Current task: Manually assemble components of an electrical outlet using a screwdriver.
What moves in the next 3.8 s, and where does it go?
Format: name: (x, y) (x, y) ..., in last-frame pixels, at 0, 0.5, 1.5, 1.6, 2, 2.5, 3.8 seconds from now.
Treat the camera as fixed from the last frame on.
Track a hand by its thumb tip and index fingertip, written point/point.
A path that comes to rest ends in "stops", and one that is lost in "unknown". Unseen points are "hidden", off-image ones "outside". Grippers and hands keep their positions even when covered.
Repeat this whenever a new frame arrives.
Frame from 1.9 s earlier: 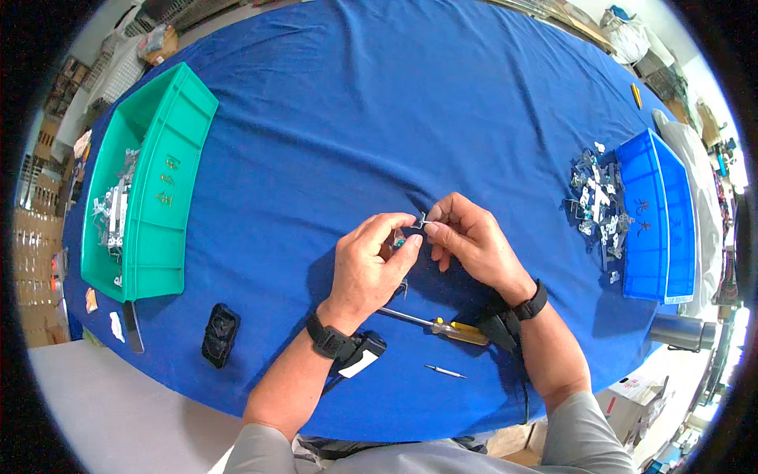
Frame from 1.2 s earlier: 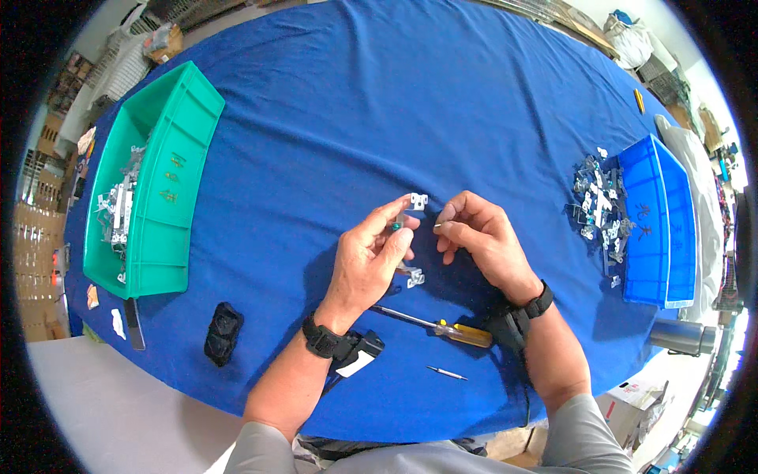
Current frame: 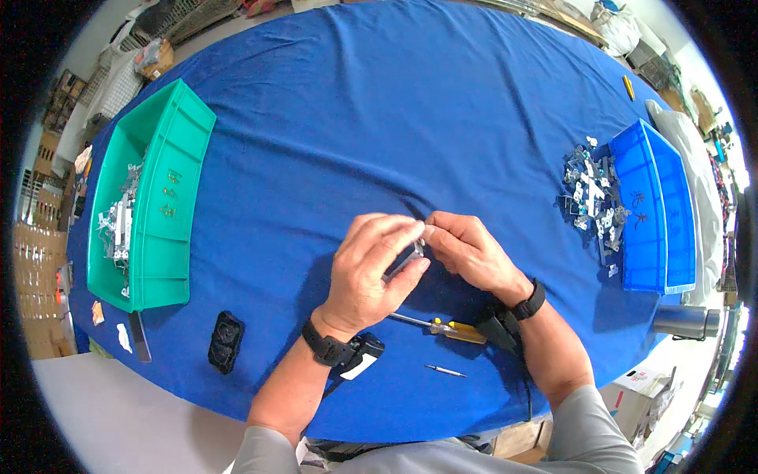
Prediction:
metal outlet mounting bracket: (405, 261) (380, 251) (357, 248) (358, 250) (361, 250) (351, 248) (350, 247)
yellow-handled screwdriver: (437, 327) (437, 327) (451, 223) (436, 217) (449, 206) (451, 207) (448, 218)
left hand: (420, 260)/(420, 227) (385, 222)/(394, 214) (357, 210)/(369, 207) (359, 212)/(370, 209) (370, 228)/(375, 216) (350, 219)/(355, 211) (345, 217)/(354, 210)
right hand: (427, 227)/(429, 252) (429, 313)/(451, 282) (450, 242)/(453, 239) (446, 230)/(442, 225) (472, 220)/(466, 211) (485, 204)/(474, 215) (474, 213)/(471, 222)

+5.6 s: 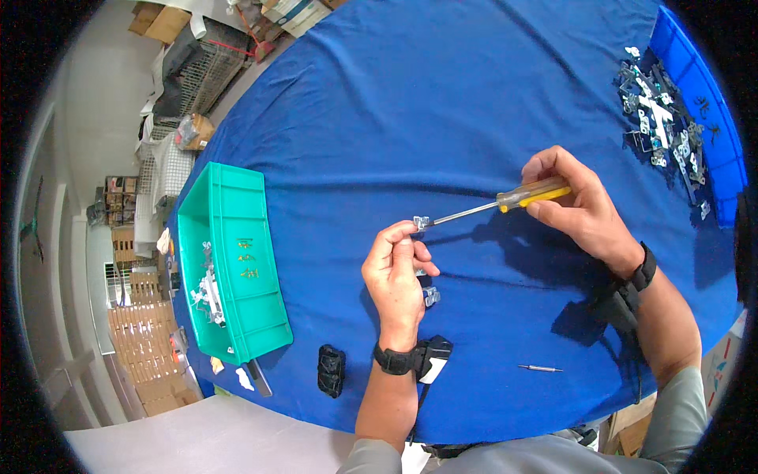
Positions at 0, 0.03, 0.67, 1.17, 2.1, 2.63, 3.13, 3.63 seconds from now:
right hand: (527, 200)/(527, 181) (528, 197)/(528, 179) (527, 208)/(526, 181) (528, 199)/(526, 184) (534, 197)/(529, 162) (527, 195)/(525, 154) (532, 180)/(526, 157) (533, 186)/(526, 159)

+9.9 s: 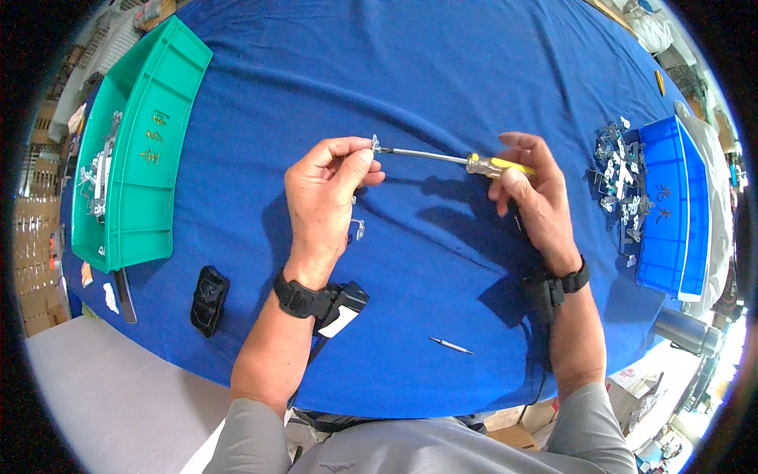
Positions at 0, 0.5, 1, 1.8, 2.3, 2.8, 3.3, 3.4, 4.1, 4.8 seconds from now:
right hand: (498, 172)/(499, 147) (496, 174)/(495, 149) (500, 174)/(494, 153) (501, 172)/(502, 141) (508, 160)/(499, 145) (502, 175)/(497, 149) (513, 158)/(498, 149) (515, 151)/(503, 139) (508, 165)/(499, 149) (504, 165)/(496, 146)

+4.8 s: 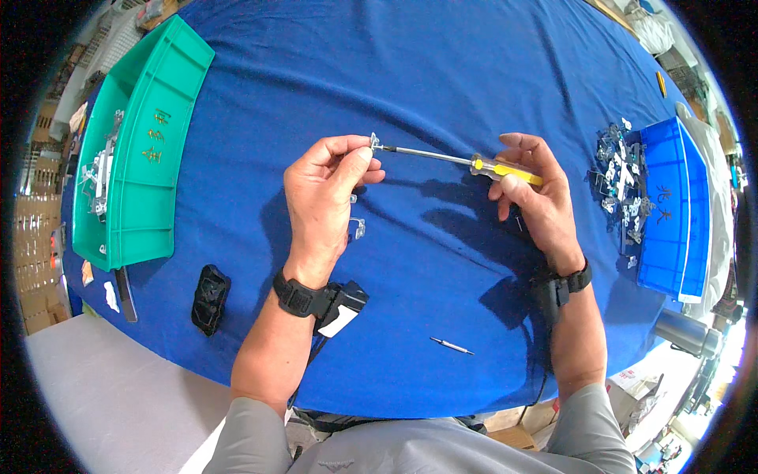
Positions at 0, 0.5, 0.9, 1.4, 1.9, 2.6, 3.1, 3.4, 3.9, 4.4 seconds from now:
right hand: (506, 166)/(498, 147) (503, 170)/(500, 147) (505, 170)/(501, 146) (507, 171)/(499, 153) (502, 172)/(496, 156) (501, 170)/(498, 148) (491, 179)/(492, 149) (494, 181)/(495, 146) (505, 176)/(509, 136) (503, 171)/(503, 141)

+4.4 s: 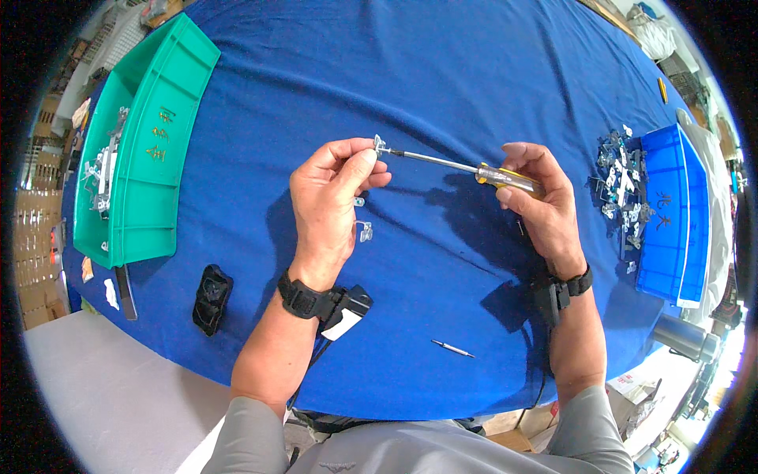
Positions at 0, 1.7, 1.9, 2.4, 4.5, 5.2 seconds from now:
metal outlet mounting bracket: (358, 193) (396, 218) (397, 220) (398, 223) (393, 217) (397, 204)
yellow-handled screwdriver: (475, 171) (414, 303) stops
small silver screw: (386, 149) (425, 180) (429, 184) (431, 185) (456, 185) hidden
left hand: (368, 152)/(371, 144) (409, 182)/(414, 171) (411, 182)/(416, 172) (409, 188)/(414, 177) (403, 178)/(414, 157) (399, 166)/(413, 166)
right hand: (505, 176)/(506, 146) (436, 179)/(432, 205) (437, 179)/(434, 200) (438, 178)/(435, 202) (471, 148)/(439, 175) (483, 157)/(488, 175)

